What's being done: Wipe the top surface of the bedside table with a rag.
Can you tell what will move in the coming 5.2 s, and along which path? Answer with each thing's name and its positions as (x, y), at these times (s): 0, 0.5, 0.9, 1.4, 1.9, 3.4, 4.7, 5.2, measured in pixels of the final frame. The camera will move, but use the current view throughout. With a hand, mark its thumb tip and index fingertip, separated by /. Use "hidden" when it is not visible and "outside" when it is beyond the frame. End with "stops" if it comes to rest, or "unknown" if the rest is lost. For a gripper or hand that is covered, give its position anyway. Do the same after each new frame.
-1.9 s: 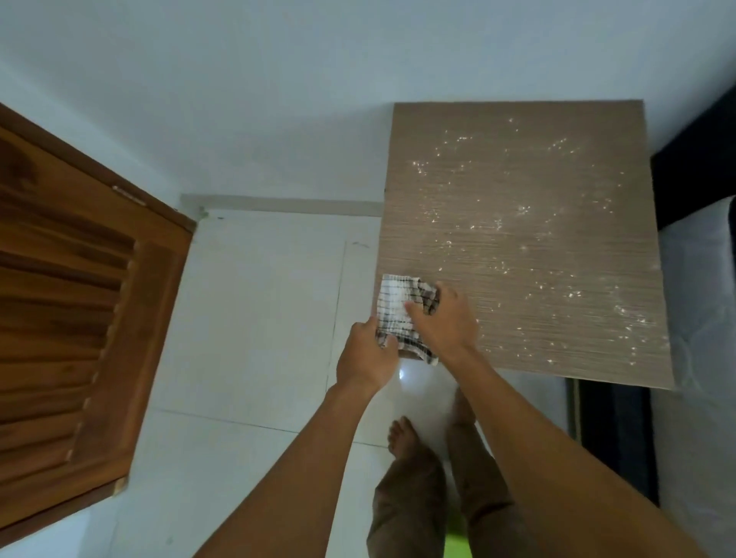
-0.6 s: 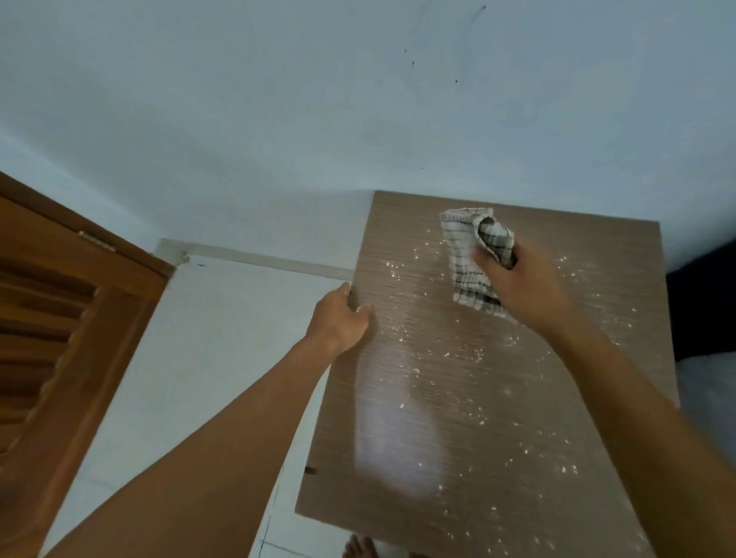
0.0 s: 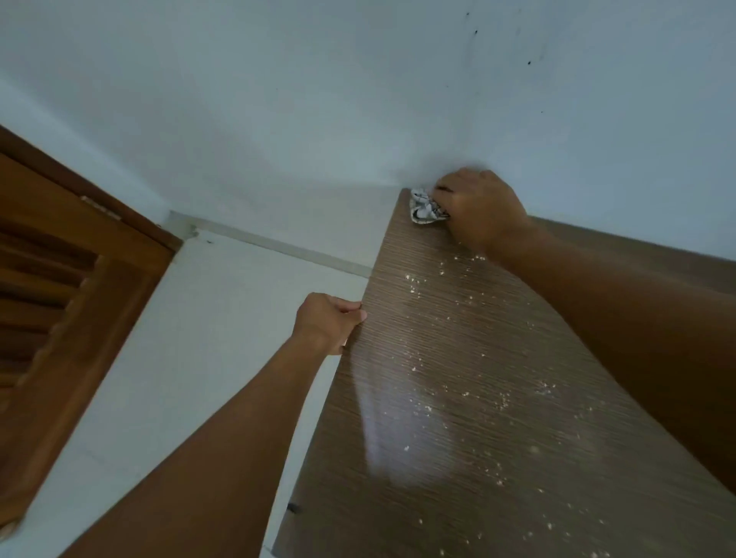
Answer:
white checkered rag: (430, 206) (411, 250) (387, 383) (402, 327) (373, 306) (472, 278) (412, 390) (586, 381)
left hand: (366, 314)/(364, 310) (367, 314)/(365, 310) (365, 316)/(366, 310) (358, 321)/(360, 317) (318, 320)/(349, 331) (427, 357)/(416, 279) (388, 275)/(389, 273) (478, 349)/(467, 273)
right hand: (452, 211)/(444, 198) (414, 267)/(410, 230) (398, 406)/(377, 375) (420, 327)/(409, 330) (384, 317)/(371, 281) (477, 299)/(466, 262) (420, 420)/(391, 384) (590, 396)/(570, 361)

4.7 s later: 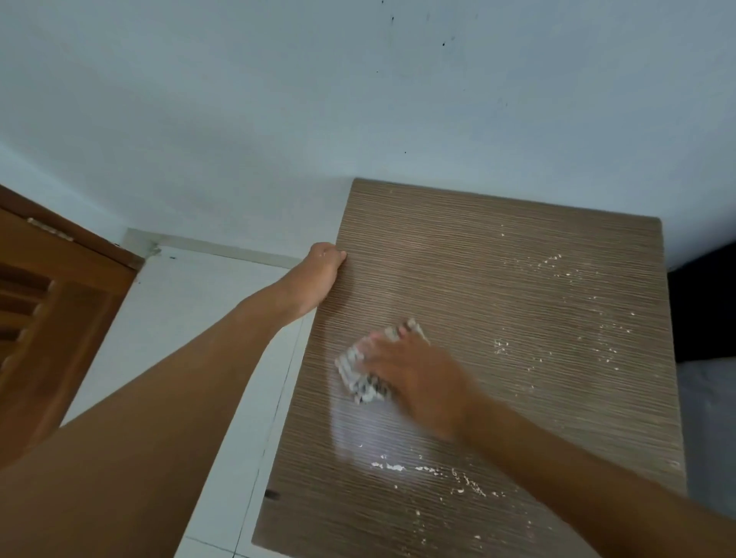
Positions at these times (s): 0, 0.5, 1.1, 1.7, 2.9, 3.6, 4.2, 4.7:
white checkered rag: (375, 361) (513, 322) (505, 213) (465, 443) (543, 417) (588, 224) (545, 439) (659, 290)
left hand: (344, 256)/(346, 257) (435, 318)/(419, 250) (448, 317)/(434, 241) (447, 315)/(435, 240) (468, 297)/(437, 243) (525, 330)/(508, 256) stops
right hand: (388, 392)/(356, 360) (529, 339)/(506, 308) (515, 237)/(503, 209) (476, 479)/(450, 427) (568, 445)/(545, 387) (600, 239)/(582, 218) (550, 474)/(532, 425) (673, 303)/(660, 308)

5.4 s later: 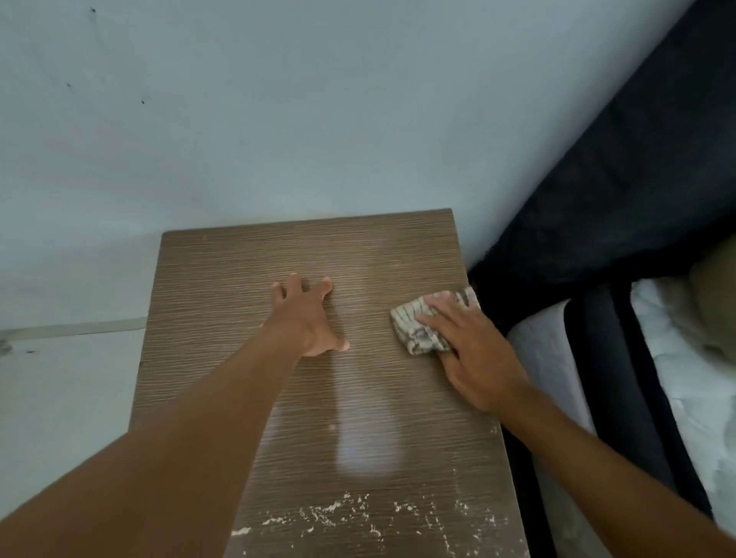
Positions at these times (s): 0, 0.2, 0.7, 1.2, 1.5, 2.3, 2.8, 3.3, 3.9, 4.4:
white checkered rag: (428, 321) (447, 404) (440, 471) (420, 270) (409, 362) (544, 505) outside outside (376, 339) (327, 544)
left hand: (349, 343)/(328, 276) (351, 342)/(327, 275) (360, 358)/(335, 296) (360, 358)/(335, 295) (361, 360)/(336, 296) (362, 433)/(342, 367) (349, 418)/(344, 376) (340, 417)/(344, 374) (260, 439)/(260, 392) (253, 437)/(263, 392)
right hand: (444, 344)/(420, 314) (463, 434)/(436, 390) (454, 486)/(443, 461) (431, 288)/(417, 267) (427, 389)/(403, 349) (555, 535)/(543, 520) outside/(458, 536) outside (379, 362)/(374, 329) outside/(323, 526)

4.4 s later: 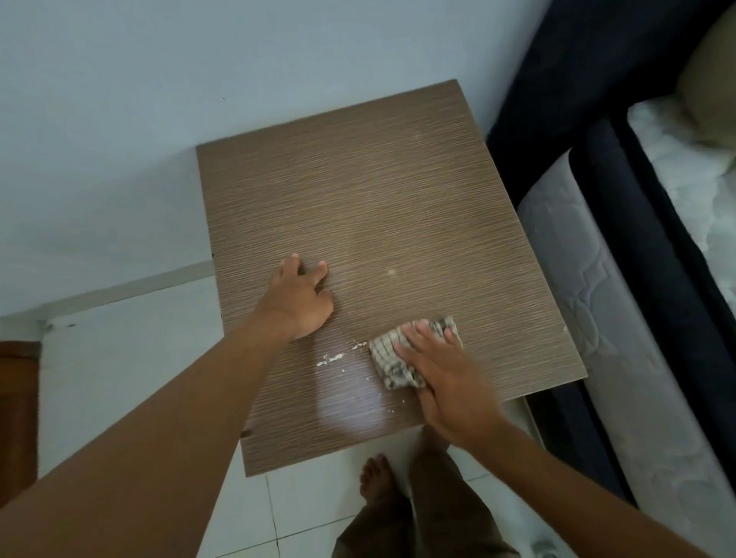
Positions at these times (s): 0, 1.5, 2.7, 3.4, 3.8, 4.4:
white checkered rag: (407, 351) (340, 369) (327, 424) (428, 267) (409, 341) (419, 498)
left hand: (327, 287)/(324, 259) (243, 397)/(233, 395) (238, 440)/(245, 432) (340, 407)/(273, 371) stops
right hand: (419, 378)/(400, 342) (368, 379)/(337, 377) (347, 434)/(332, 434) (450, 275)/(434, 266) (425, 362)/(401, 330) (441, 500)/(414, 480)

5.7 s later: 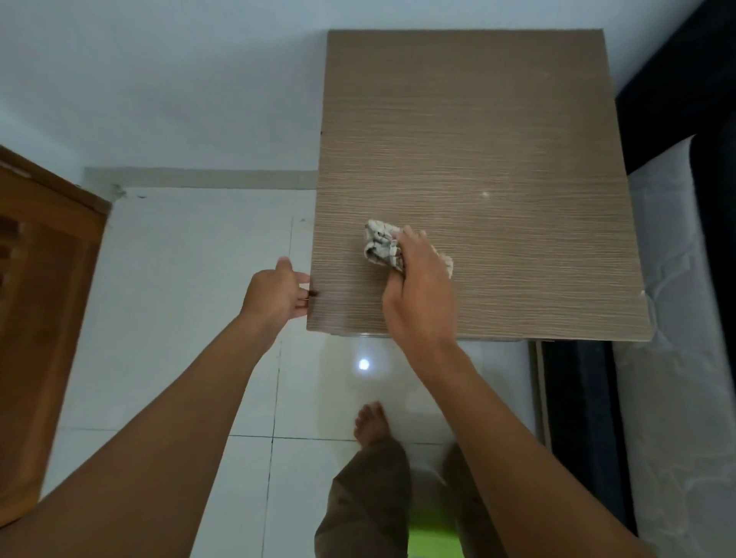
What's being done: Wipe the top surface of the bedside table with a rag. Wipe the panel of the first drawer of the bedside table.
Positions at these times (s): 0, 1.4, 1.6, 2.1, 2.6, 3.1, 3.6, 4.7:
white checkered rag: (393, 247) (453, 208) (466, 178) (517, 192) (538, 364) (601, 382) (604, 363) (440, 354)
left hand: (281, 260)/(310, 280) (379, 231)/(341, 201) (388, 200)/(339, 173) (425, 194)/(382, 167) (430, 302)/(399, 265) (341, 334)/(313, 320) (330, 326)/(316, 317) (325, 352)/(326, 336)
right hand: (400, 270)/(397, 232) (461, 191)/(443, 195) (474, 154)/(455, 168) (531, 175)/(514, 192) (554, 357)/(532, 350) (605, 399)/(613, 377) (611, 378)/(604, 362) (438, 363)/(430, 347)

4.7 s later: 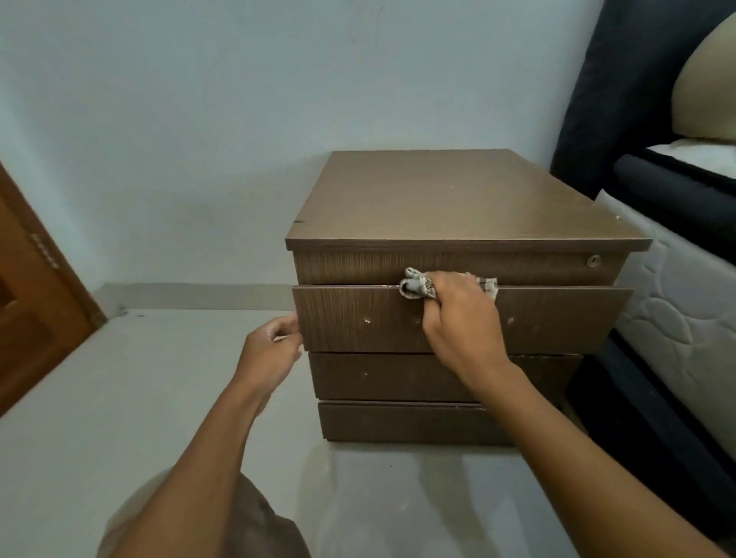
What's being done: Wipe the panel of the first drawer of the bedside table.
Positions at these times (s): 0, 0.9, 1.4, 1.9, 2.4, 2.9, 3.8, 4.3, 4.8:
white checkered rag: (435, 285) (306, 290) (417, 339) (568, 381) (596, 324) (468, 316) (337, 370) (311, 379) (391, 396)
left hand: (300, 324)/(305, 311) (290, 346)/(303, 319) (296, 314)/(296, 311) (304, 309)/(301, 309) (302, 307)/(297, 305) (299, 308)/(298, 306) (271, 281)/(303, 307) (266, 285)/(302, 310) (307, 346)/(316, 347)
right hand: (434, 295)/(423, 284) (316, 306)/(293, 277) (424, 327)/(417, 301) (579, 377)/(583, 368) (587, 327)/(620, 311) (448, 336)/(482, 305) (340, 380)/(345, 342) (336, 398)/(307, 360) (397, 388)/(386, 366)

